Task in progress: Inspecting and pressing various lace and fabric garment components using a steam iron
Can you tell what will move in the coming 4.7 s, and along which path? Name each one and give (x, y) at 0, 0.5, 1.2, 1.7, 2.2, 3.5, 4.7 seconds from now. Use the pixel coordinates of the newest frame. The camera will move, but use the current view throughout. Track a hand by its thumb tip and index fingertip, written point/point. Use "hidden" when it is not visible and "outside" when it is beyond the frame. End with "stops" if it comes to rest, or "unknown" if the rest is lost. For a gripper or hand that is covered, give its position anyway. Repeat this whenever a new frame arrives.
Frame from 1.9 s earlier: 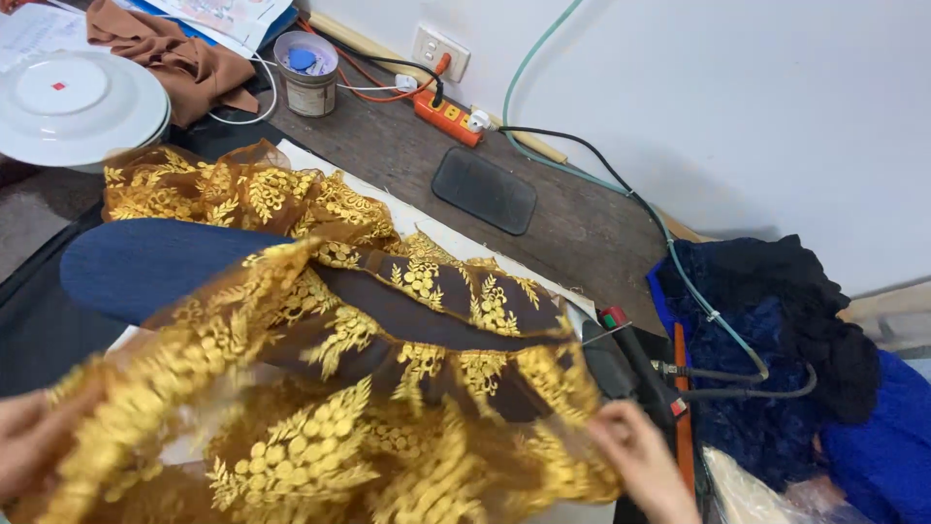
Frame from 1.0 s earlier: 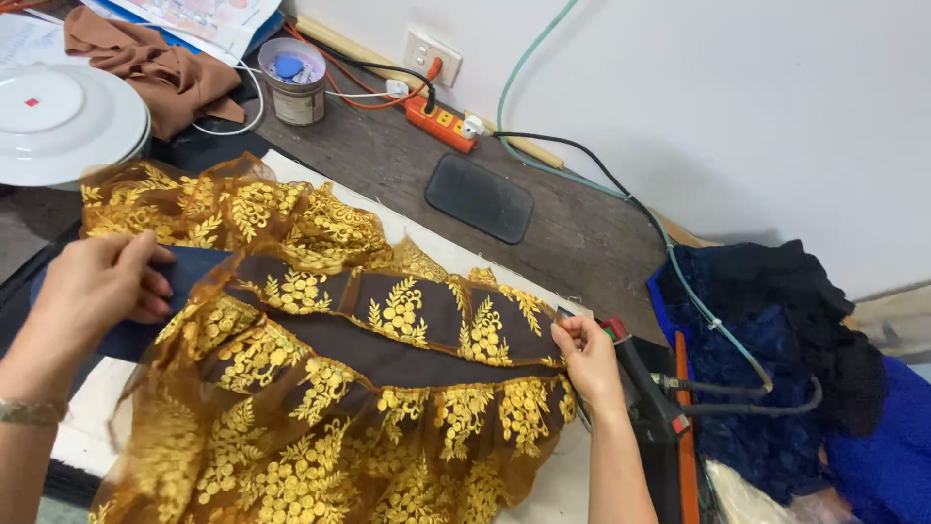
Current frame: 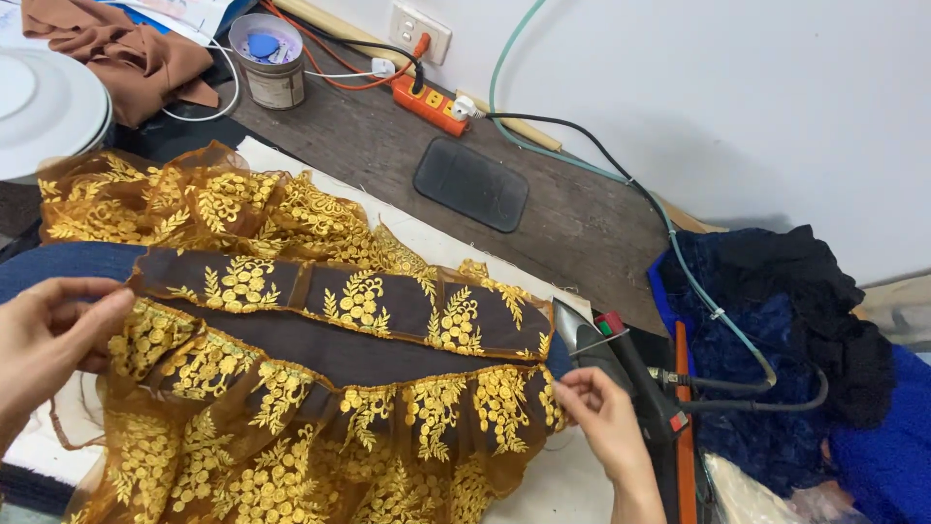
left hand: (134, 295)/(123, 289) (158, 312)/(137, 310) (155, 312)/(144, 307) (180, 328)/(123, 277) (515, 458)/(527, 437) (404, 306)/(385, 263) (204, 286)/(168, 313)
right hand: (555, 387)/(560, 388) (551, 414)/(558, 427) (558, 369)/(553, 376) (562, 373)/(553, 392) (541, 369)/(546, 390) (528, 351)/(538, 310) (454, 331)/(460, 282)

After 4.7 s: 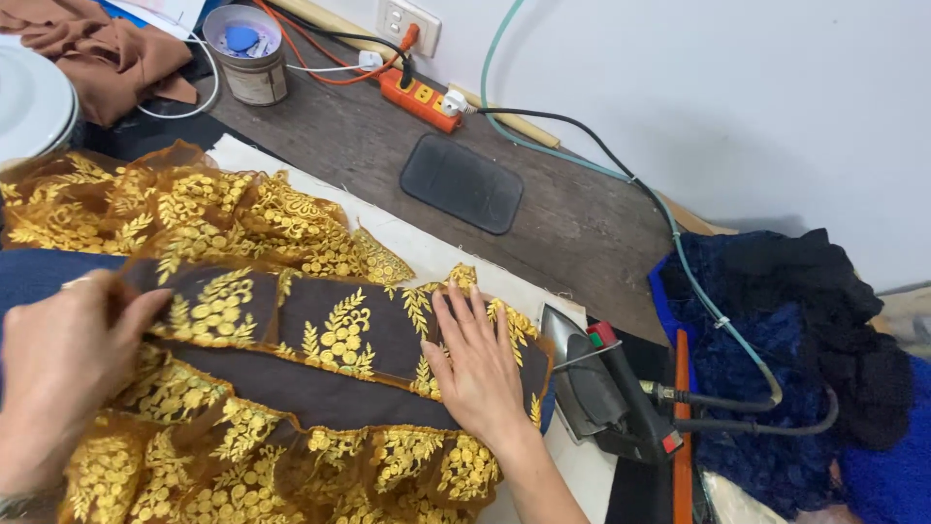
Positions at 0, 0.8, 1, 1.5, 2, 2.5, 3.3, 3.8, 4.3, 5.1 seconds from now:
steam iron with black handle: (608, 387) (608, 387) (608, 387) (608, 387) (608, 386) (602, 426) (612, 372) (602, 393) (593, 411) (582, 378)
left hand: (167, 292)/(129, 320) (445, 372)/(446, 306) stops
right hand: (426, 345)/(436, 291) (434, 341)/(443, 291) (478, 325)/(480, 286) (549, 372)/(557, 331) (601, 362)/(608, 373) (593, 386)/(604, 419) (612, 325)/(621, 375) unknown

